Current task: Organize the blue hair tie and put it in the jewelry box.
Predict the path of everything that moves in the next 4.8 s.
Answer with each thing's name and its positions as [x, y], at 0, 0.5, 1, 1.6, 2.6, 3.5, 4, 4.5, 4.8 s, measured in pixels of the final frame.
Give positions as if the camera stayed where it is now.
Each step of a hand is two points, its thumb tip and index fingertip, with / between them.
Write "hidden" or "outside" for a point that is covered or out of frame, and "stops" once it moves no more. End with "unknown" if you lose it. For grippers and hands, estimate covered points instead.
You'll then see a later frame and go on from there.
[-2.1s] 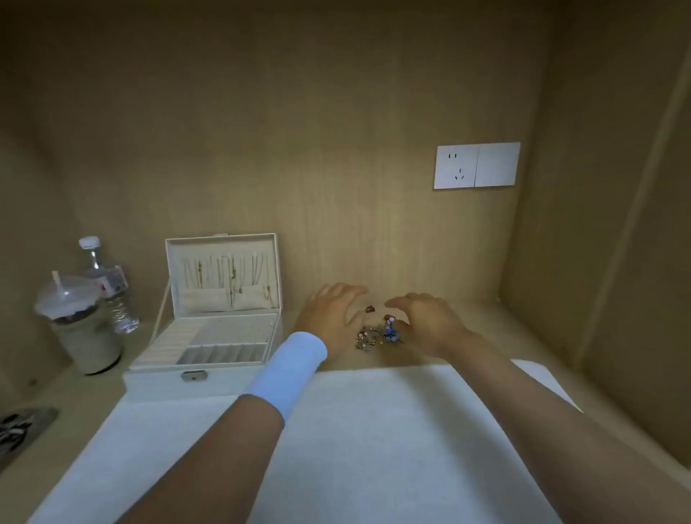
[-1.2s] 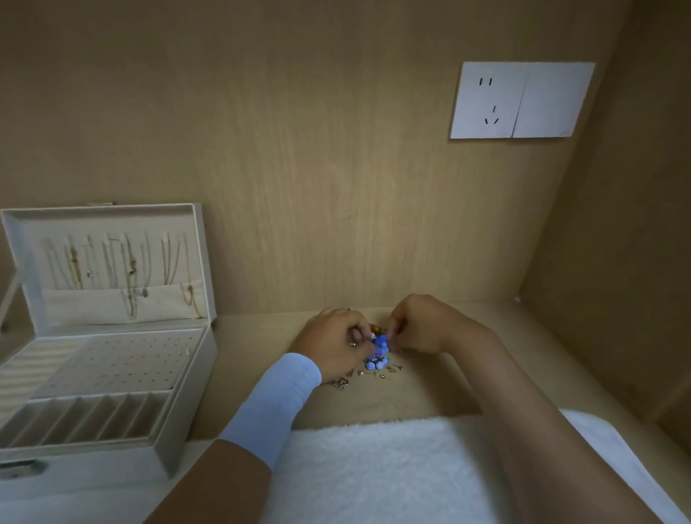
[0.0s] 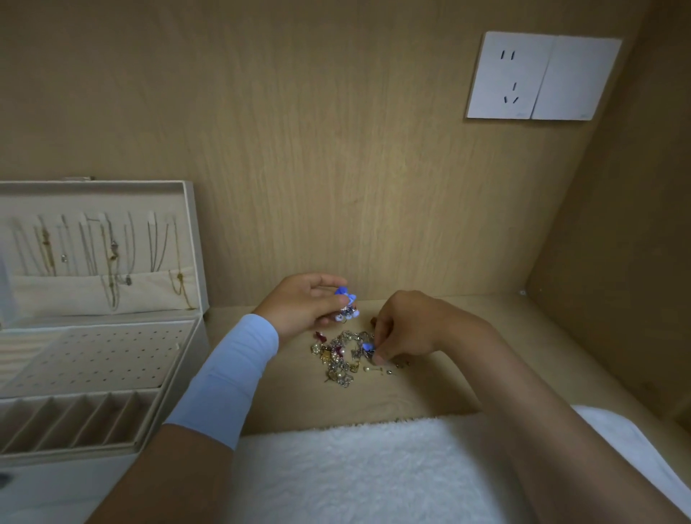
blue beaded earring: [345, 305] [334, 319] [348, 318] [266, 306] [227, 311] [191, 327] [242, 302] [239, 313] [248, 319]
blue beaded earring: [368, 349] [386, 356] [386, 350] [328, 293] [246, 330] [249, 332] [250, 333] [259, 332] [271, 319]
white jewelry box: [95, 335] [95, 335] [95, 335] [95, 335] [95, 335] [74, 332] stops
left hand: [347, 298]/[351, 287] [347, 303]/[345, 304] [347, 302]/[354, 303] [273, 290]/[275, 288] [225, 288]/[219, 273] [165, 364]/[181, 310] [189, 276]/[194, 258] [236, 305]/[245, 298] [240, 311]/[249, 299]
right hand: [373, 363]/[380, 352] [375, 353]/[378, 356] [383, 326]/[382, 337] [325, 277]/[311, 275] [228, 309]/[229, 295] [195, 322]/[198, 323] [247, 293]/[249, 297] [258, 315]/[259, 318] [274, 309]/[275, 312]

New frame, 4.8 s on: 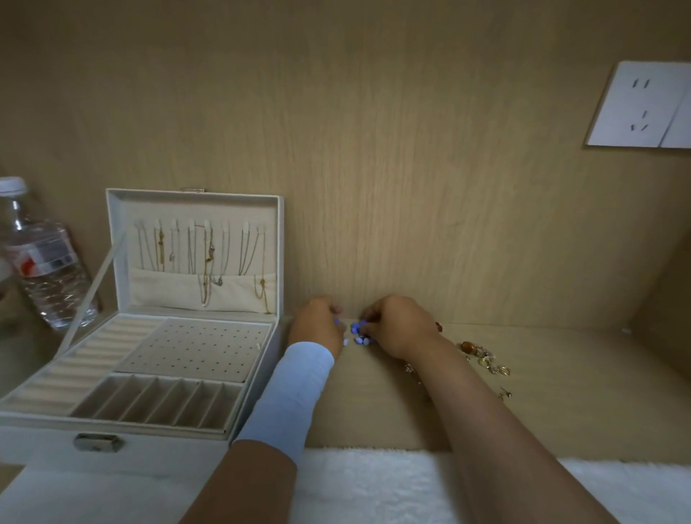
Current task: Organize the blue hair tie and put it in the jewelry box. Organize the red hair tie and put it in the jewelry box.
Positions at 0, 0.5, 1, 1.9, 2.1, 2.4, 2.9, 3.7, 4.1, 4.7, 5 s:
red stone earring: [438, 326] [438, 326] [438, 326] [436, 322] [434, 329] [420, 320] [405, 327] [403, 334] [403, 328] [400, 323] [400, 323]
amber stone earring: [468, 348] [468, 348] [468, 348] [466, 337] [466, 335] [468, 327] [433, 302] [416, 326] stops
left hand: [333, 322]/[341, 311] [333, 326]/[341, 318] [327, 328]/[338, 328] [447, 323]/[437, 325] [437, 328]/[436, 325] [418, 323]/[422, 319] [403, 333]/[408, 325] [394, 330]/[406, 327] [402, 327]/[401, 323] [397, 314]/[403, 310] [406, 346]/[423, 343]
right hand: [364, 324]/[363, 327] [361, 331]/[358, 321] [354, 330]/[350, 324] [461, 348]/[461, 347] [463, 350]/[468, 344] [458, 315]/[459, 320] [433, 295]/[422, 301] [418, 331]/[410, 312] [420, 326]/[417, 323] [427, 325]/[421, 324] [437, 364]/[426, 356]

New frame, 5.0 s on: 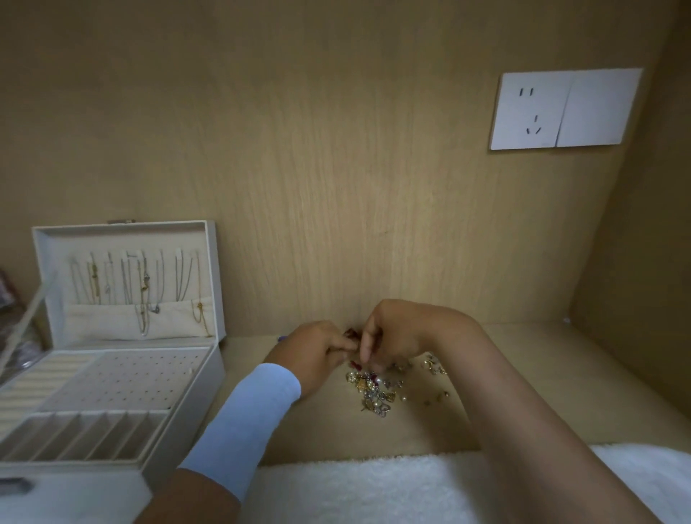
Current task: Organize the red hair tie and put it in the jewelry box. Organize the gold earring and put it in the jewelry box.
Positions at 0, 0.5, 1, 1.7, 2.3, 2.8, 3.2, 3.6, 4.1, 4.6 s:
small crimson earring: [355, 365] [350, 361] [336, 346] [294, 374] [290, 371] [290, 363] hidden hidden hidden hidden
small crimson earring: [374, 378] [375, 383] [363, 344] [307, 368] [303, 371] [296, 361] hidden hidden hidden hidden
small gold earring: hidden hidden [350, 380] [350, 380] [350, 380] [350, 380] [350, 380] [352, 379] [346, 371] [340, 349]
small gold earring: hidden hidden hidden hidden hidden hidden hidden [360, 384] [360, 366] [355, 348]
left hand: [346, 355]/[365, 351] [349, 364]/[346, 364] [333, 350]/[339, 349] [290, 377]/[293, 374] [286, 376]/[289, 369] [285, 364]/[287, 363] [305, 345]/[313, 337] [350, 381]/[354, 376] [348, 376]/[345, 371] [340, 350]/[347, 347]
right hand: [374, 371]/[363, 363] [377, 392]/[371, 374] [370, 348]/[357, 345] [307, 370]/[305, 366] [302, 374]/[301, 365] [296, 367]/[289, 358] [361, 344]/[349, 341] [369, 379]/[361, 378] [359, 363]/[358, 366] [357, 354]/[354, 349]

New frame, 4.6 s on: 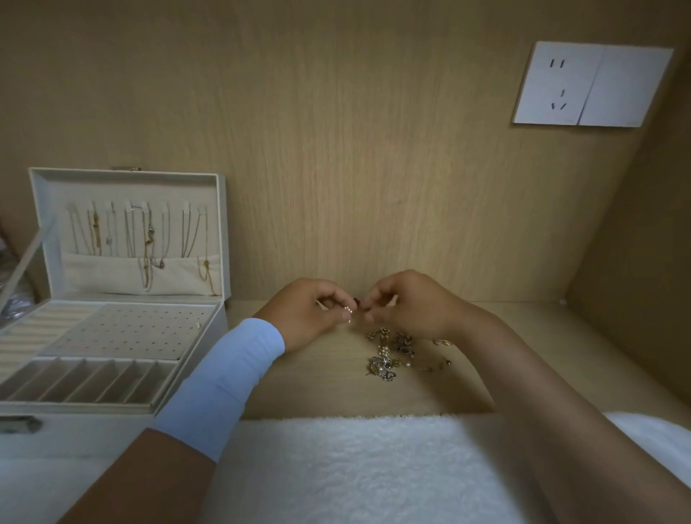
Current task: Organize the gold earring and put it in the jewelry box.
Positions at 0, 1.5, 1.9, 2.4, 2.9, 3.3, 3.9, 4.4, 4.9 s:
small gold earring: [349, 313] [306, 343] [294, 359] [294, 357] [286, 349] hidden hidden hidden hidden
small gold earring: [365, 312] [335, 335] [322, 352] [307, 355] [286, 345] stops
silver earring: hidden hidden hidden hidden hidden [375, 337] [389, 344] [391, 318] [392, 290]
left hand: [349, 315]/[356, 312] [307, 336]/[311, 336] [290, 349]/[300, 351] [289, 355]/[294, 345] [280, 348]/[280, 337] [320, 307]/[323, 302] [379, 341]/[387, 340] [407, 300]/[404, 288] [392, 294]/[396, 290]
right hand: [366, 320]/[362, 315] [341, 337]/[336, 336] [333, 347]/[319, 349] [306, 359]/[308, 354] [292, 349]/[286, 337] [383, 302]/[375, 294] [408, 331]/[402, 328] [412, 294]/[403, 285] [430, 322]/[429, 322]

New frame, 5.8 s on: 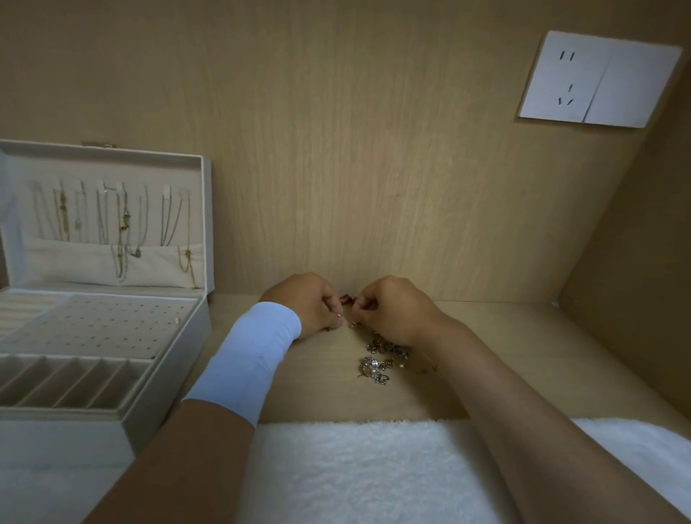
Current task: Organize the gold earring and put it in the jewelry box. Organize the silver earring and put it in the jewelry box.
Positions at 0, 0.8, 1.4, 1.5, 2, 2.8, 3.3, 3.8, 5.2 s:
gold hoop earring: hidden hidden hidden [381, 334] [398, 303] [382, 290] [382, 300] [393, 305] [326, 338]
gold hoop earring: hidden hidden hidden hidden [441, 343] [441, 343] [437, 341] [398, 305] [342, 348]
left hand: [339, 320]/[340, 319] [335, 319]/[337, 314] [379, 320]/[386, 315] [387, 326]/[392, 321] [398, 309]/[408, 303] [381, 292]/[382, 295] [382, 296]/[381, 300] [389, 303]/[395, 301] [327, 339]/[330, 337]
right hand: [354, 311]/[356, 319] [349, 323]/[344, 317] [426, 322]/[416, 317] [429, 332]/[420, 326] [424, 327]/[423, 326] [453, 329]/[430, 325] [439, 345]/[434, 336] [402, 309]/[399, 306] [347, 348]/[335, 333]

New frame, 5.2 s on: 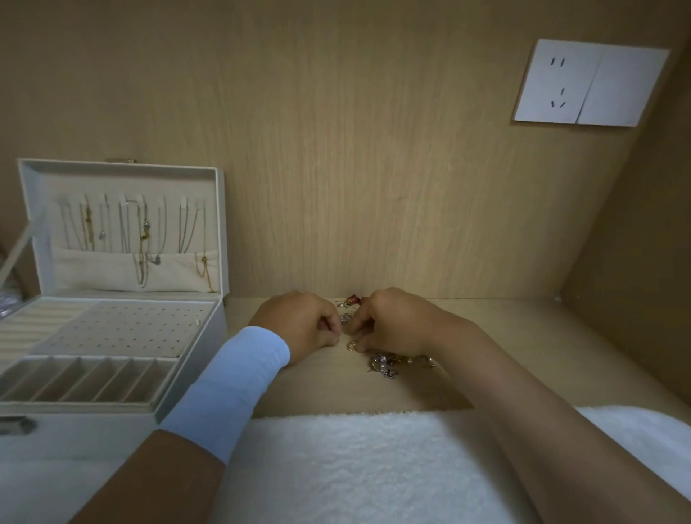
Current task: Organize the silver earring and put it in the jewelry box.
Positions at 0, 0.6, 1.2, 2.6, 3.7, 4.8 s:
gold hoop earring: [352, 346] [350, 341] [340, 333] stops
flower-shaped metal earring: hidden hidden hidden [384, 311] [349, 324] [324, 351]
flower-shaped metal earring: hidden hidden hidden [405, 334] [365, 323] [343, 357]
left hand: [337, 337]/[340, 335] [338, 331]/[343, 324] [344, 315]/[348, 308] [376, 321]/[382, 310] [347, 332]/[356, 326] [305, 345]/[319, 335]
right hand: [356, 345]/[344, 331] [354, 343]/[348, 334] [380, 307]/[375, 305] [404, 332]/[400, 327] [378, 327]/[374, 324] [349, 349]/[338, 341]

